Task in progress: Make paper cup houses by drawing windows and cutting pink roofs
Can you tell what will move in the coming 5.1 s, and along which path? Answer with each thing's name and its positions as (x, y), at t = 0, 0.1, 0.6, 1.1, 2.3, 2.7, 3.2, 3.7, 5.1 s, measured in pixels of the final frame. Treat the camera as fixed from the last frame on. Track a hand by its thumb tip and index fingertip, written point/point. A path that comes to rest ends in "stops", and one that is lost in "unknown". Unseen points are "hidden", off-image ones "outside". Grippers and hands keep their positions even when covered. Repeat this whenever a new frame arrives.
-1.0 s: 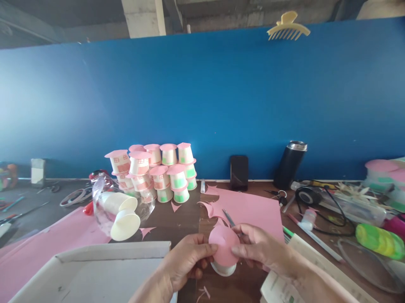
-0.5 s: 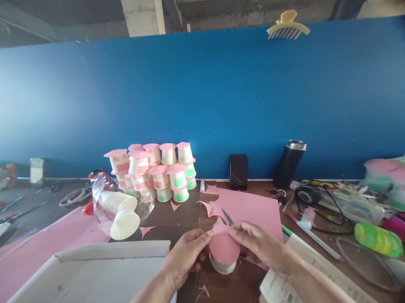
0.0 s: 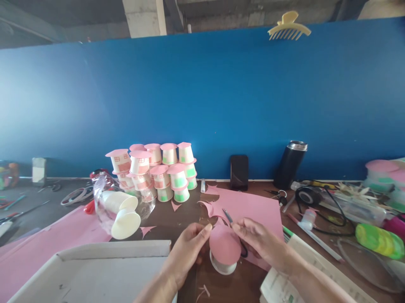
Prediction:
left hand: (210, 225)/(209, 237) (208, 225)/(209, 223) (220, 246)/(224, 224) (221, 247)/(224, 224) (221, 248)/(220, 220) (224, 250)/(219, 221) (220, 244)/(220, 220) (220, 245)/(219, 221) (214, 244)/(218, 220)
right hand: (232, 223)/(231, 231) (235, 221)/(230, 218) (229, 254)/(223, 221) (228, 254)/(221, 223) (230, 245)/(227, 216) (225, 267)/(227, 220) (238, 256)/(235, 218) (234, 269)/(237, 220) (226, 247)/(236, 215)

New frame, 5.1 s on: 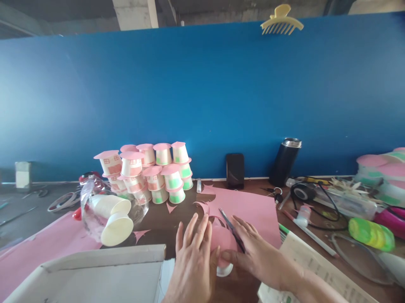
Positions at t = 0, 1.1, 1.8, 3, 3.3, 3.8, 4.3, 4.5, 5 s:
pink paper cone roof: (222, 244) (220, 245) (221, 246) (221, 244) (221, 232) (217, 232) stops
white paper cup: (224, 270) hidden hidden (221, 268) (214, 251) (215, 254) (217, 249) stops
left hand: (210, 246)/(213, 221) (217, 250)/(213, 219) (215, 249)/(218, 224) (214, 247)/(215, 222) (197, 235)/(201, 212) (194, 241)/(211, 226) (205, 247)/(221, 239) (204, 246)/(218, 245) (206, 248)/(217, 249)
right hand: (222, 249)/(232, 215) (221, 259)/(216, 222) (218, 273)/(217, 222) (233, 264)/(221, 214) (227, 251)/(224, 216) (214, 252)/(220, 232) (216, 245)/(224, 215) (216, 247)/(226, 213) (222, 265)/(225, 213)

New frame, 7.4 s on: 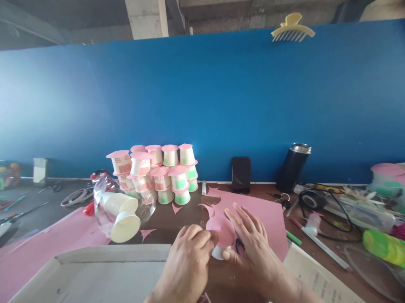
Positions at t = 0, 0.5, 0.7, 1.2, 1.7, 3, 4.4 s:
left hand: (207, 248)/(221, 242) (206, 246)/(217, 248) (205, 248)/(216, 252) (203, 252)/(217, 250) (205, 249)/(215, 254) (214, 237)/(215, 216) (221, 255)/(196, 209)
right hand: (223, 249)/(225, 213) (217, 247)/(217, 217) (214, 251)/(213, 219) (209, 259)/(210, 224) (216, 250)/(217, 217) (225, 235)/(229, 213) (224, 261)/(242, 211)

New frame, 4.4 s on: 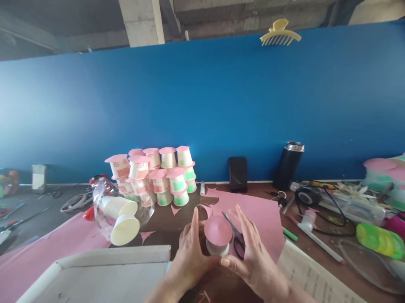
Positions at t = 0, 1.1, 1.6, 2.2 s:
pink paper cone roof: (218, 230) (213, 235) (214, 234) (206, 222)
white paper cup: (218, 248) (209, 250) (203, 241) (198, 231)
left hand: (220, 253)/(194, 209) (209, 242)/(206, 219) (210, 241)/(205, 217) (196, 230)/(195, 210)
right hand: (221, 258)/(238, 209) (247, 222)/(243, 213) (242, 224)/(238, 216) (236, 226)/(234, 219)

